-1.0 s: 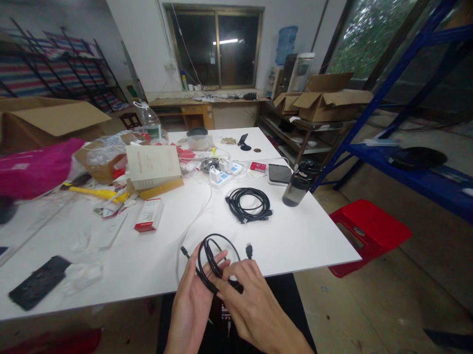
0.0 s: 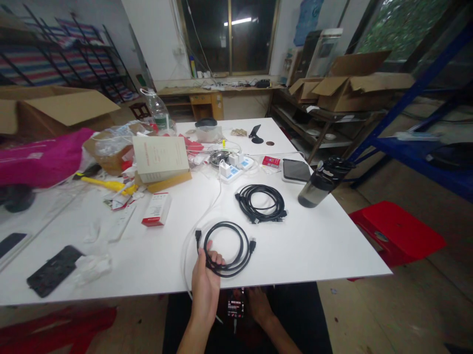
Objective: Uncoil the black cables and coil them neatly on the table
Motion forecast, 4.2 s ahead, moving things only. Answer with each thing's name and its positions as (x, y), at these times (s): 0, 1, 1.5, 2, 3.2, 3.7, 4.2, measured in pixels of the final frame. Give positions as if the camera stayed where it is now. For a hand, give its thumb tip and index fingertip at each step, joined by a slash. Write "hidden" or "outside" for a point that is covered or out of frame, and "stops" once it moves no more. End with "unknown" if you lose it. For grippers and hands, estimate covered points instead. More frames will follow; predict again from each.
black HDMI cable: (226, 249) (237, 261) stops
black HDMI cable: (261, 203) (261, 203) (261, 203) (265, 201) (253, 163) (243, 203) (251, 238)
left hand: (204, 245)/(211, 243) (229, 285)/(230, 300) (266, 264)/(267, 264) (271, 221)/(271, 210) (253, 174)/(248, 175) (261, 243)/(256, 234) (272, 280)/(277, 282)
right hand: (242, 294)/(240, 286) (244, 308)/(243, 291) (246, 319)/(240, 307) (250, 324)/(242, 315) unknown

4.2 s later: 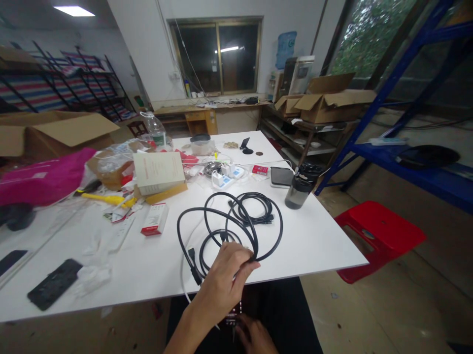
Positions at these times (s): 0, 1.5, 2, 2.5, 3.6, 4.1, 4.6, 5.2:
black HDMI cable: (233, 228) (282, 255) (268, 237) (283, 250) (329, 288) (315, 292) (286, 300) (242, 263)
left hand: (253, 264)/(255, 263) (239, 254)/(245, 258) (164, 213)/(162, 214) (176, 216)/(175, 219) (236, 291)/(239, 272) (253, 297)/(251, 271) (281, 342)/(281, 323) (214, 268)/(214, 257)
right hand: (239, 324)/(235, 315) (307, 261)/(291, 271) (398, 257)/(382, 271) (423, 269)/(411, 286) (335, 277)/(345, 275) (352, 289)/(344, 285) (305, 293)/(302, 275) (263, 257)/(261, 248)

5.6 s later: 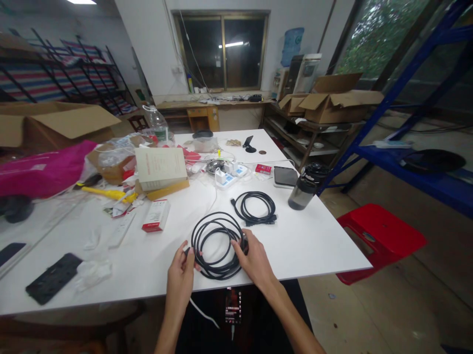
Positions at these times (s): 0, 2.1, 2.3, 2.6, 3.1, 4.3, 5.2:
black HDMI cable: (255, 206) (255, 206) (255, 206) (254, 204) (255, 198) (258, 278) (299, 259)
right hand: (234, 240)/(238, 233) (255, 224)/(255, 217) (255, 222)/(256, 217) (255, 216)/(258, 215) (265, 192)/(265, 201) (291, 292)/(273, 296) unknown

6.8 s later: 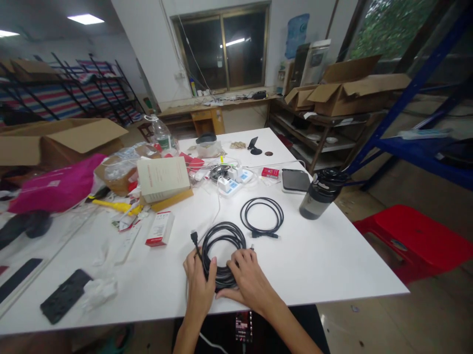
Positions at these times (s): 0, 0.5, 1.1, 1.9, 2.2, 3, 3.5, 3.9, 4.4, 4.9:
black HDMI cable: (262, 216) (262, 216) (262, 216) (284, 223) (290, 223) (267, 302) (270, 288) (285, 301) (294, 298) (242, 300)
left hand: (213, 259)/(208, 247) (213, 261)/(206, 243) (229, 279)/(232, 269) (224, 270)/(230, 259) (228, 268)/(228, 252) (262, 341)/(269, 322) (209, 311)/(220, 297) (190, 305)/(188, 281) (149, 294)/(160, 279) (221, 287)/(237, 276)
right hand: (216, 299)/(227, 266) (227, 278)/(229, 277) (254, 262)/(259, 236) (266, 237)/(273, 238) (273, 236)/(278, 236) (265, 350)/(251, 326) (343, 316)/(325, 300) outside/(445, 323) outside outside/(241, 350)

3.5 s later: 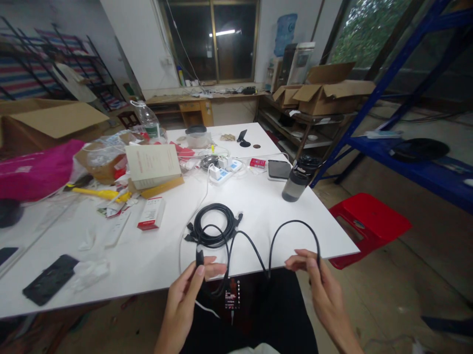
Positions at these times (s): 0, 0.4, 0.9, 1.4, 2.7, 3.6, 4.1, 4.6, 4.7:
black HDMI cable: (255, 251) (267, 258) (274, 252) (232, 261) (209, 227) (235, 226) (239, 227) (252, 214) (253, 213)
left hand: (204, 267)/(213, 260) (186, 266)/(183, 252) (149, 257)/(156, 250) (214, 249)/(227, 244) (195, 222)/(196, 223) (232, 234)/(220, 222) (227, 235)/(214, 220) (222, 233)/(219, 224) (220, 233)/(219, 225)
right hand: (308, 261)/(297, 254) (389, 261)/(374, 259) (415, 260)/(402, 264) (247, 302)/(231, 291) (235, 304)/(238, 284) (249, 287)/(247, 287) (234, 257)/(236, 237) (253, 237)/(254, 222) (257, 239)/(264, 218)

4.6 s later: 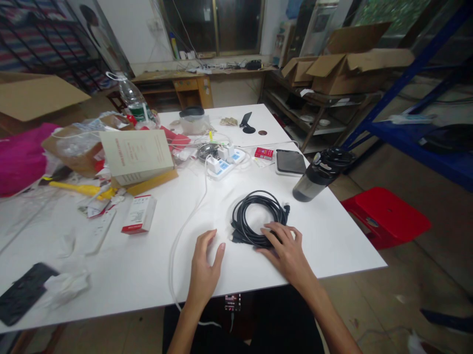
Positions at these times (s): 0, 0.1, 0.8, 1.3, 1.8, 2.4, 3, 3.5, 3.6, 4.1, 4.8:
black HDMI cable: (259, 219) (260, 219) (260, 220) (260, 220) (260, 220) (255, 207) (251, 197) (378, 192) (339, 231) (233, 261) (239, 263)
left hand: (222, 245)/(218, 232) (220, 244)/(217, 233) (214, 241)/(214, 236) (212, 242)/(212, 237) (212, 242)/(212, 237) (211, 242)/(212, 238) (208, 244)/(211, 240) (221, 263)/(222, 245) (232, 281)/(233, 256) (226, 283)/(231, 270) (231, 316)/(235, 321)
right hand: (259, 248)/(261, 230) (265, 250)/(273, 225) (275, 250)/(295, 225) (277, 248)/(292, 226) (276, 248)/(292, 227) (248, 233)/(249, 218) (262, 203)/(260, 207) outside/(392, 236) (397, 263)/(353, 267) (227, 285)/(233, 279) (227, 294)/(235, 294)

